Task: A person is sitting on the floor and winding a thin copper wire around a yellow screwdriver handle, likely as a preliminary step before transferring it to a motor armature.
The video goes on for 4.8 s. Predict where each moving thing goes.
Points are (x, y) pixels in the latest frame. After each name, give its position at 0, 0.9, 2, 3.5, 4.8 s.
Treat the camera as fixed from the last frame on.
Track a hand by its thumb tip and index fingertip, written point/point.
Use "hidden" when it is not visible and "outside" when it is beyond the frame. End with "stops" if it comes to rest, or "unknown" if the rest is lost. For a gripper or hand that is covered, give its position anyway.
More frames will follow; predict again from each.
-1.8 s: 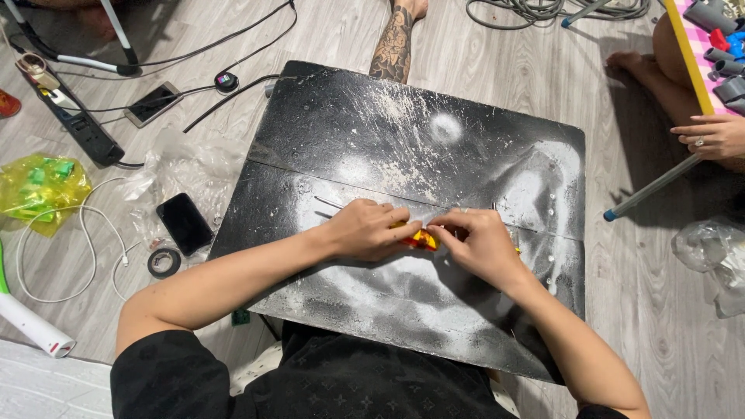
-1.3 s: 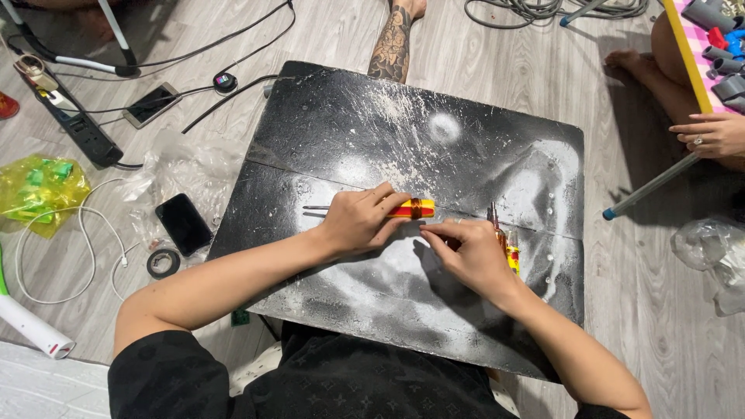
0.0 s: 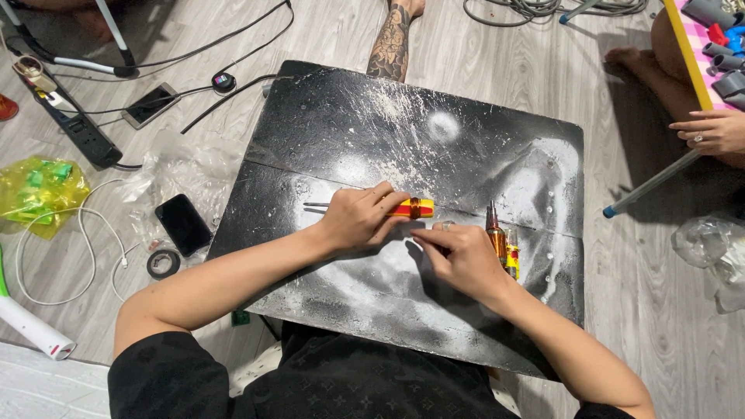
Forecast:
yellow and red screwdriver: (391, 207) (391, 211) (391, 209) (396, 223) (397, 226)
thin copper wire: (414, 216) (421, 221) (417, 222) (422, 229) (423, 233)
left hand: (408, 221)/(409, 198) (410, 226)/(412, 204) (408, 222)/(414, 203) (407, 239)/(418, 217) (409, 242)/(422, 222)
right hand: (419, 241)/(413, 237) (431, 233)/(427, 229) (424, 238)/(415, 236) (430, 223)/(420, 225) (427, 232)/(419, 227)

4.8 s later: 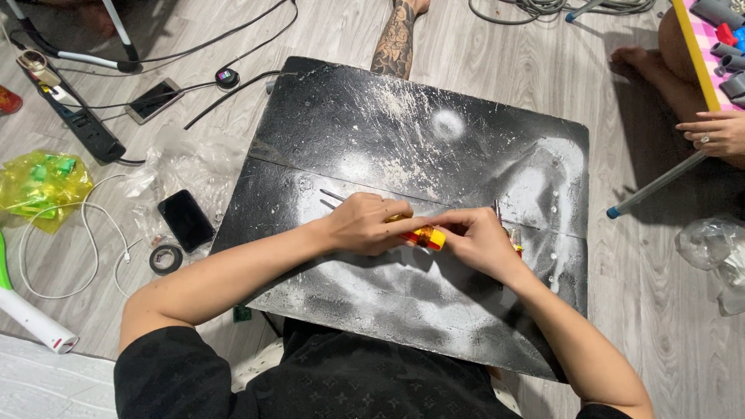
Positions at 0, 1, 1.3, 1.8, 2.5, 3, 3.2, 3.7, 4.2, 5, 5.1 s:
yellow and red screwdriver: (400, 225) (398, 215) (399, 227) (395, 210) (400, 218) (398, 228) (397, 224) (394, 203) (389, 193) (393, 208) (391, 200)
thin copper wire: (426, 232) (423, 225) (424, 236) (425, 220) (425, 227) (426, 239) (426, 231) (423, 211) (414, 199) (425, 216) (420, 211)
left hand: (412, 241)/(426, 221) (411, 229)/(418, 207) (411, 244)/(421, 227) (411, 223)/(416, 205) (413, 234)/(421, 209) (407, 235)/(414, 230) (407, 224)/(414, 223) (407, 211)/(411, 195) (407, 203)/(409, 181) (409, 221)/(415, 200) (409, 215)/(414, 192)
right hand: (430, 231)/(422, 225) (420, 239)/(416, 237) (430, 225)/(424, 220) (436, 234)/(428, 224) (424, 238)/(418, 233) (435, 235)/(432, 234) (438, 230)/(436, 228) (436, 228)/(425, 217) (429, 224)/(412, 213) (433, 223)/(427, 223) (427, 226)/(419, 227)

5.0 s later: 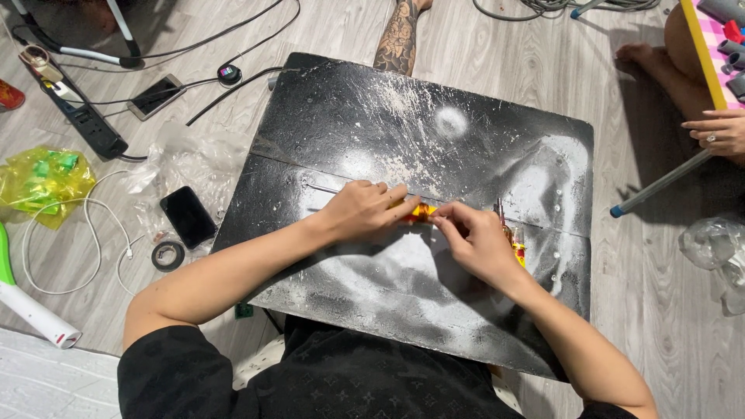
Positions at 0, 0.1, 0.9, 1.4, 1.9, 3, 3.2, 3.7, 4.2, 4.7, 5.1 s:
yellow and red screwdriver: (396, 206) (394, 198) (394, 215) (397, 201) (392, 209) (370, 179) stops
thin copper wire: (427, 214) (423, 208) (430, 224) (418, 215) (414, 217) (428, 195) (429, 195) (433, 196) (433, 198) (430, 197) (428, 201)
left hand: (412, 219)/(417, 198) (411, 213)/(416, 190) (409, 231)/(419, 213) (410, 210)/(429, 188) (419, 225)/(420, 198) (400, 182)/(389, 164) (397, 179)/(386, 161) (399, 181)/(389, 163) (398, 179)/(389, 160) stops
right hand: (436, 221)/(430, 220) (430, 224)/(422, 225) (437, 228)/(434, 226) (422, 232)/(416, 229) (423, 234)/(414, 230) (461, 212)/(450, 200) (466, 216)/(453, 203) (460, 212)/(462, 197) (460, 213)/(473, 198) (452, 212)/(459, 203) (445, 219)/(447, 212)

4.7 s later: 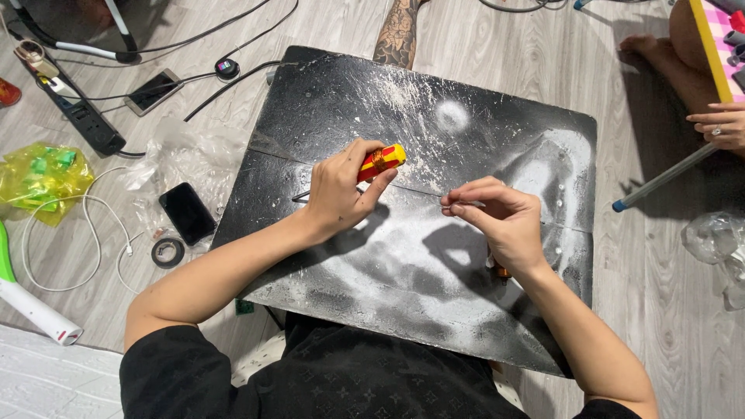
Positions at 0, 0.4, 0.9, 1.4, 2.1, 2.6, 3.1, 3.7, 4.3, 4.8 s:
yellow and red screwdriver: (367, 169) (367, 169) (369, 170) (360, 160) (359, 160) (352, 152) (316, 115) (311, 98) (274, 69) (264, 70)
thin copper wire: (431, 192) (428, 197) (425, 199) (442, 186) (487, 171) (475, 170) (475, 165) (491, 175) (498, 164) (516, 149)
left hand: (394, 172)/(383, 153) (395, 173)/(383, 154) (398, 174)/(385, 155) (386, 160)/(374, 143) (384, 158)/(373, 141) (375, 148)/(365, 135) (336, 105)/(330, 100) (335, 87)/(324, 80) (295, 51)/(284, 48) (284, 53)/(276, 54)
right hand: (452, 208)/(460, 198) (445, 214)/(448, 208) (428, 233)/(425, 209) (476, 198)/(471, 187) (613, 172)/(550, 175) (589, 165)/(579, 207) (593, 192)/(589, 225) outside/(732, 339) outside outside/(735, 282)

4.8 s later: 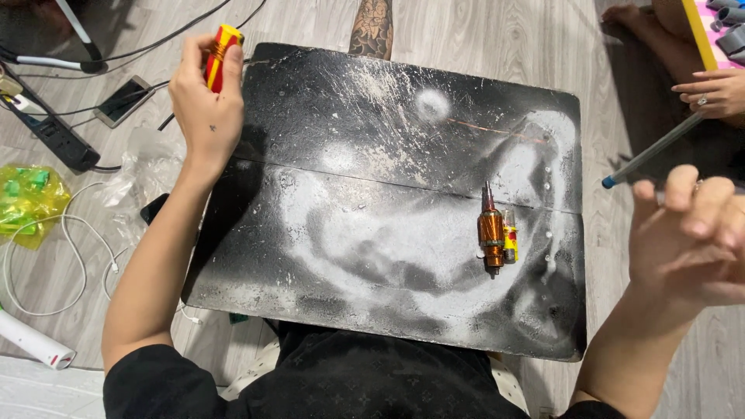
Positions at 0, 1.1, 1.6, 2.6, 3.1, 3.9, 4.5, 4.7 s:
yellow and red screwdriver: (218, 65) (374, 221) (377, 232) (378, 244) (369, 219) stops
thin copper wire: (487, 129) (440, 188) (443, 207) (444, 212) (441, 197) (435, 197) (428, 213) (418, 223)
left hand: (237, 46)/(230, 47) (399, 192)/(412, 207) (397, 205)/(420, 215) (402, 227)/(425, 235) (383, 188)/(404, 201) (375, 177)/(396, 190) stops
right hand: (732, 239)/(709, 249) (467, 175)/(453, 170) (462, 175)/(466, 161) (451, 181)/(449, 171) (472, 172)/(466, 161) (471, 199)/(490, 198) (448, 213)/(449, 211) (423, 225)/(428, 218)

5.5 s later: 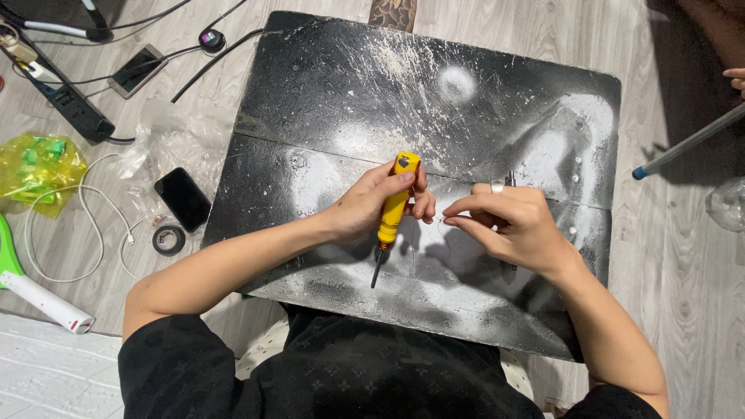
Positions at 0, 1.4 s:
thin copper wire: (440, 219) (456, 197)
left hand: (413, 171)/(430, 187) (402, 158)/(420, 173)
right hand: (451, 213)/(445, 214) (482, 189)/(476, 190)

